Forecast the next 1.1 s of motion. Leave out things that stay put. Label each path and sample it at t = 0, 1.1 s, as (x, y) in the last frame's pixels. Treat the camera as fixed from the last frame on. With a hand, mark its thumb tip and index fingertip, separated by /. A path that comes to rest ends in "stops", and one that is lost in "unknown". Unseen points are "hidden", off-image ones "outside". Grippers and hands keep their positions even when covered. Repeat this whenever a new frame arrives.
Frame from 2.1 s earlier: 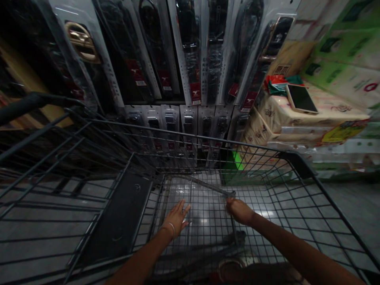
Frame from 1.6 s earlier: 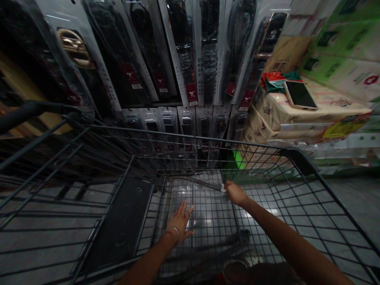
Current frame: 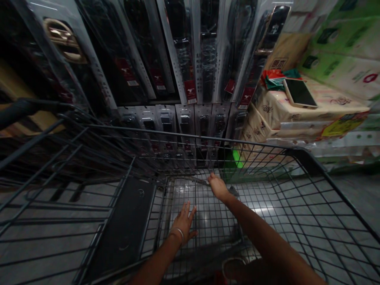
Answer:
white wipe: (208, 181) (228, 180)
right hand: (213, 183)/(209, 185) (234, 183)/(231, 184)

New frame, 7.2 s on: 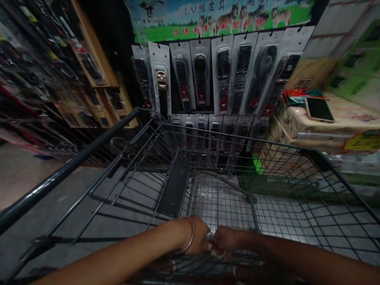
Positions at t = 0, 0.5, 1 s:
white wipe: (211, 237) (214, 261) (216, 262)
right hand: (217, 257)/(218, 254) (216, 263)/(213, 258) (216, 263)/(216, 264)

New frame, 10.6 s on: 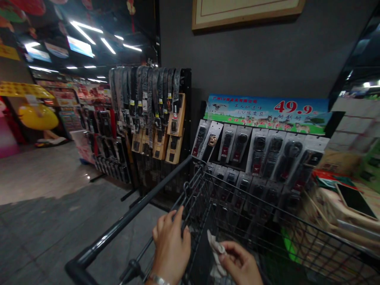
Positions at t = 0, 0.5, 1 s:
white wipe: (217, 252) (221, 235) (229, 223)
shopping cart's folding child seat with dark plastic flap: (203, 252) (213, 260) (227, 259)
left hand: (180, 226)/(182, 208) (196, 242)/(195, 219) (217, 269)/(228, 243)
right hand: (219, 255)/(218, 251) (227, 237)/(225, 231) (233, 226)/(227, 216)

